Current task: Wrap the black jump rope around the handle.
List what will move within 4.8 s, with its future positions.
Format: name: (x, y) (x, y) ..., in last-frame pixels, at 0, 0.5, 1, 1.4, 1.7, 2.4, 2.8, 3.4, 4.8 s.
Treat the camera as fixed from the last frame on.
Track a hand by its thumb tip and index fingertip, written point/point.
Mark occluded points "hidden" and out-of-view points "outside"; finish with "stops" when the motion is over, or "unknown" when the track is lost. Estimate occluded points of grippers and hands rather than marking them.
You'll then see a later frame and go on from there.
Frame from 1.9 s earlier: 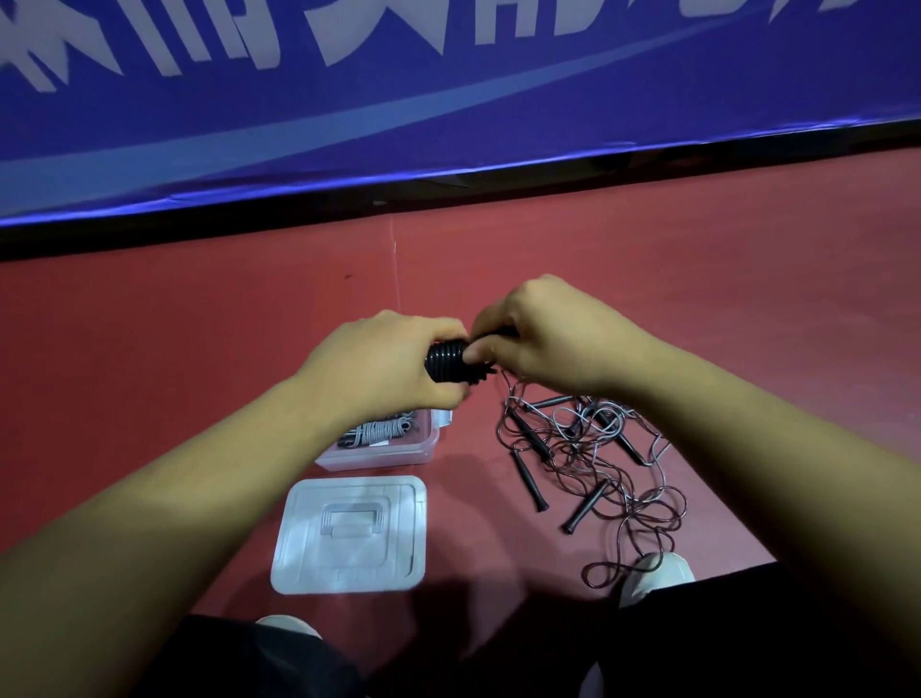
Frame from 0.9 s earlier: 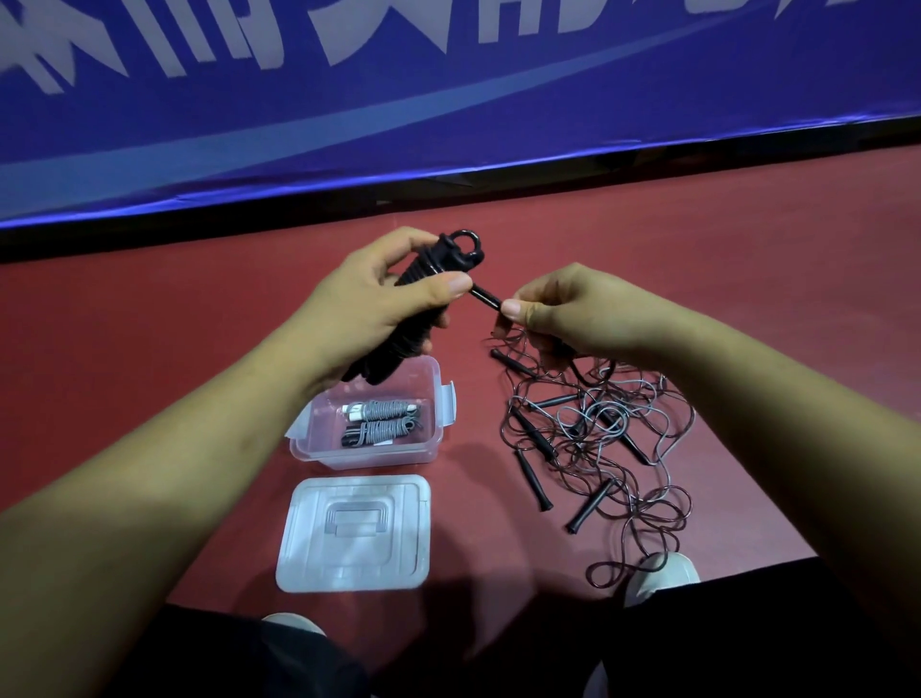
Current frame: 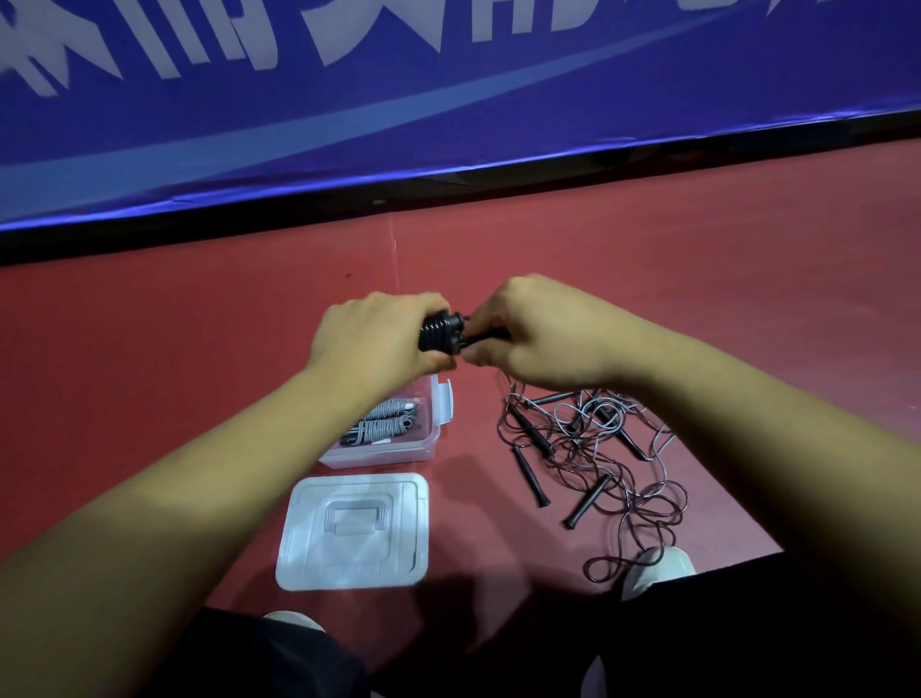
black jump rope: (440, 332) (466, 343) (441, 325) (427, 305) (428, 315) (437, 325) (435, 323) (434, 323) (441, 300)
left hand: (460, 353)/(451, 308) (525, 379)/(487, 356) (475, 269)/(486, 260) (443, 221)/(465, 250) (444, 235)/(458, 270) (461, 250)/(474, 273) (455, 248)/(476, 262) (459, 252)/(472, 258) (475, 302)/(482, 262)
right hand: (466, 349)/(488, 366) (493, 303)/(495, 318) (504, 274)/(494, 297) (529, 230)/(517, 232) (524, 240)/(508, 260) (528, 212)/(503, 222) (493, 264)/(484, 270) (491, 278)/(484, 270) (490, 300)/(493, 280)

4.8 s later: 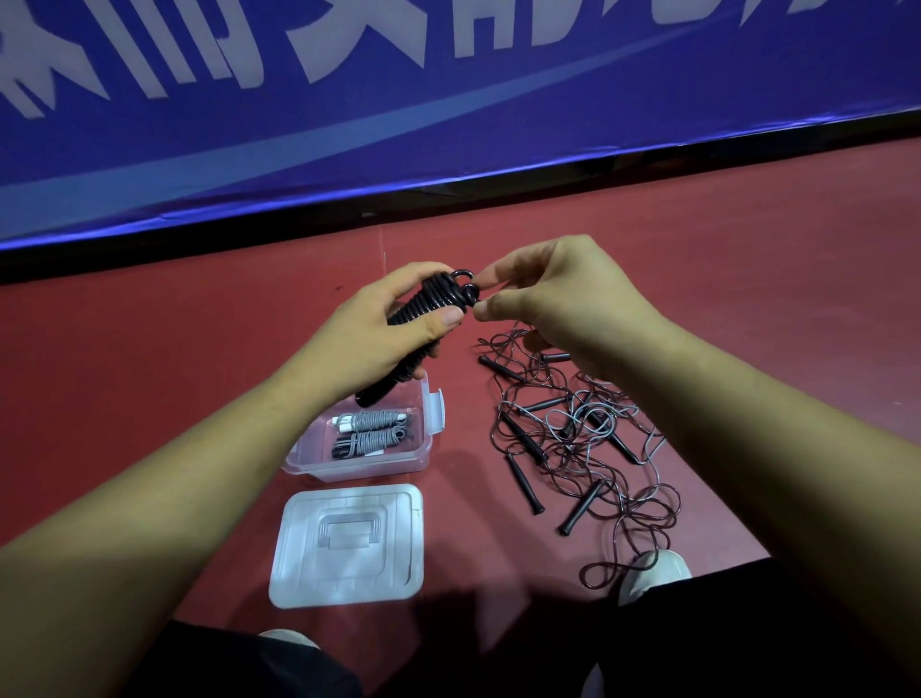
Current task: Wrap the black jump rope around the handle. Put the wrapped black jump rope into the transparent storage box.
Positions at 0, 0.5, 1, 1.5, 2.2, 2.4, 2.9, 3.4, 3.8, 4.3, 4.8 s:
black jump rope: (423, 311) (422, 308) (428, 317) (437, 321) (429, 312) (431, 327) (412, 340) (376, 373) (355, 433) (361, 455) (361, 455)
left hand: (457, 312)/(462, 273) (451, 315)/(459, 251) (459, 313)/(478, 273) (466, 322)/(488, 281) (456, 337)/(447, 280) (456, 354)/(451, 299) (419, 376)/(404, 305) (341, 387)/(348, 369) (335, 450)/(339, 426) (355, 411)/(356, 411) (494, 460)/(497, 456)
right hand: (471, 310)/(473, 291) (473, 300)/(471, 283) (483, 307)/(492, 303) (489, 302)/(495, 297) (465, 291)/(473, 306) (476, 306)/(468, 321) (434, 312)/(435, 319) (397, 375)/(400, 360) (384, 425)/(383, 417) (438, 400)/(438, 399) (543, 483)/(554, 463)

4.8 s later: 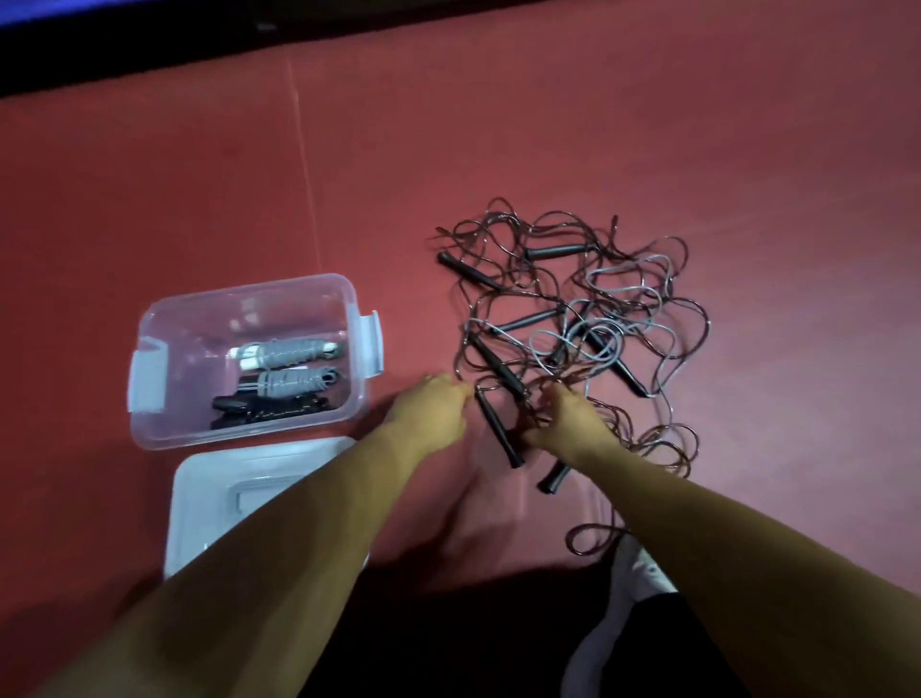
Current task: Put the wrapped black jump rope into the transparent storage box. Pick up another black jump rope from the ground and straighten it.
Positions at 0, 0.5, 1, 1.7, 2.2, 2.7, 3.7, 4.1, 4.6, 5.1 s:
black jump rope: (554, 463) (535, 442) (500, 363) hidden hidden (235, 59) (71, 119) (110, 207) hidden (51, 208)
left hand: (456, 412)/(461, 402) (478, 403)/(472, 406) (462, 245)/(472, 267) unknown
right hand: (524, 441)/(539, 410) (520, 414)/(527, 421) (506, 322)/(507, 347) unknown

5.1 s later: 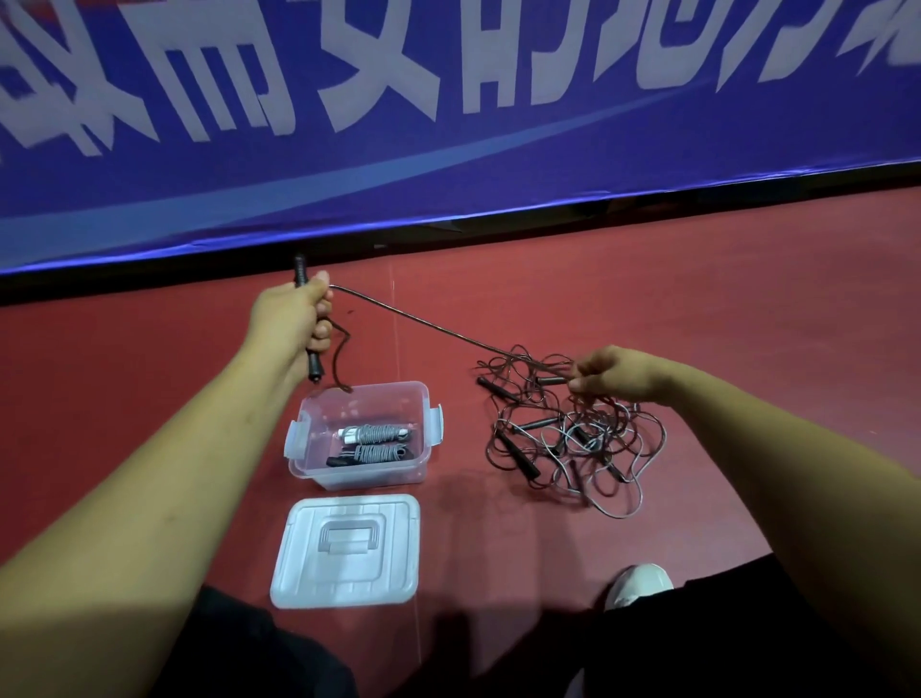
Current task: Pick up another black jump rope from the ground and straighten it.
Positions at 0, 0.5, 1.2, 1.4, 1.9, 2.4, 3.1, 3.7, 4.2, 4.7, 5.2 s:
black jump rope: (424, 328) (461, 366) (422, 336) (407, 351) (448, 381) (410, 349) (446, 401) (425, 401) (428, 377) (429, 401) (419, 371)
left hand: (328, 276)/(328, 295) (456, 329)/(471, 328) (335, 266)/(327, 288) (281, 266)/(280, 286) (457, 324)/(470, 324) (353, 261)/(353, 279) (468, 349)/(472, 370) (377, 334)/(379, 339) (415, 291)/(405, 304) (404, 336)/(412, 338) (374, 288)/(373, 300)
right hand: (570, 385)/(580, 396) (497, 343)/(502, 361) (570, 374)/(580, 387) (609, 368)/(618, 389) (473, 344)/(481, 357) (568, 374)/(574, 385) (467, 345)/(482, 367) (546, 368)/(556, 383) (524, 372)/(542, 389) (500, 370)/(509, 385) (536, 382)/(540, 396)

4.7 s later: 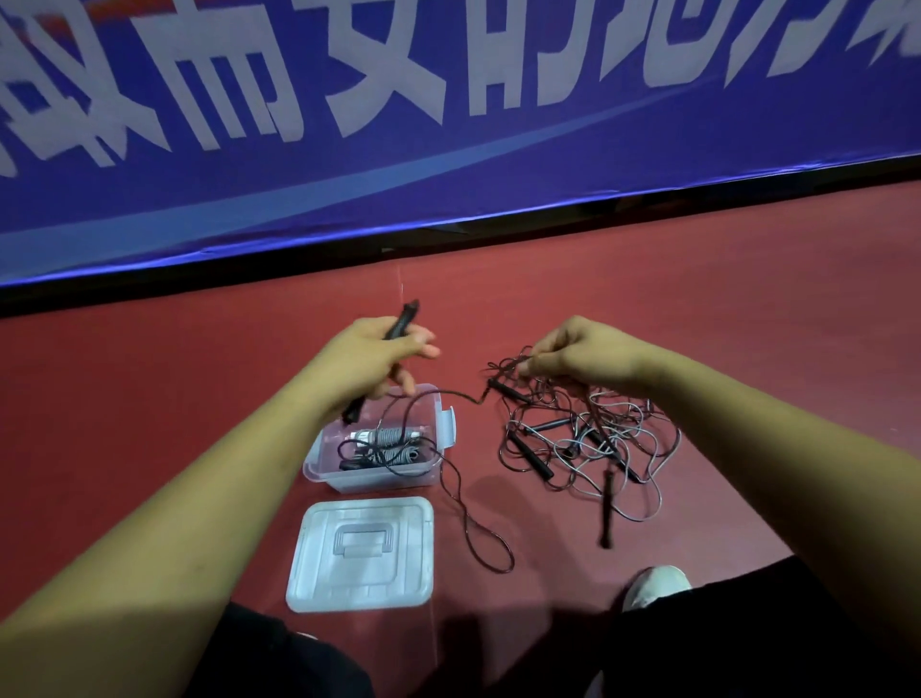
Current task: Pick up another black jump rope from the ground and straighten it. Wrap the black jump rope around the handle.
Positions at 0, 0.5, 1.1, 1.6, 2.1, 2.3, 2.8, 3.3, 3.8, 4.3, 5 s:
black jump rope: (446, 403) (435, 373) (447, 398) (466, 408) (466, 402) (472, 393) (485, 382) (477, 302) (427, 310) (397, 318) (386, 300)
left hand: (420, 338)/(427, 340) (390, 291)/(390, 302) (411, 334)/(415, 342) (502, 375)/(508, 384) (507, 389)/(520, 389) (508, 388)/(523, 383) (499, 387)/(516, 392) (470, 306)/(467, 316) (402, 280)/(403, 284) (355, 264)/(394, 258) (394, 271)/(394, 271)
right hand: (516, 371)/(526, 386) (552, 383)/(557, 397) (514, 371)/(519, 384) (519, 321)/(528, 341) (509, 332)/(526, 364) (516, 337)/(535, 351) (525, 339)/(547, 344) (536, 288)/(544, 310) (494, 330)/(476, 349) (456, 374)/(447, 406) (451, 405)/(448, 414)

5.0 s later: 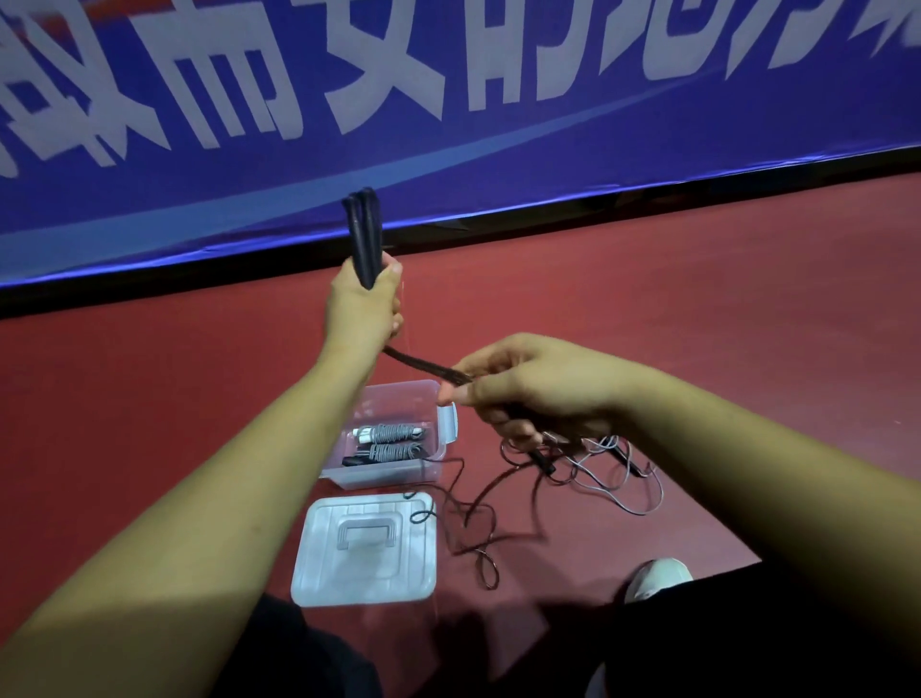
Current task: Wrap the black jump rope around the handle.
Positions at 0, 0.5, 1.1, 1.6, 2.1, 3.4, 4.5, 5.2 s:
black jump rope: (386, 295) (468, 313) (500, 373) (474, 293) (402, 306) (496, 312) (508, 405) (482, 319)
left hand: (393, 266)/(393, 266) (470, 323)/(470, 327) (481, 413)/(455, 411) (484, 326)/(473, 325) (378, 325)/(373, 312) (494, 349)/(502, 292) (487, 426)/(474, 412) (484, 355)/(477, 328)
right hand: (451, 398)/(448, 407) (549, 303)/(548, 313) (562, 332)/(571, 329) (550, 329)/(540, 337) (514, 378)/(516, 408) (544, 341)/(555, 356) (529, 319)/(525, 322) (527, 358)/(521, 357)

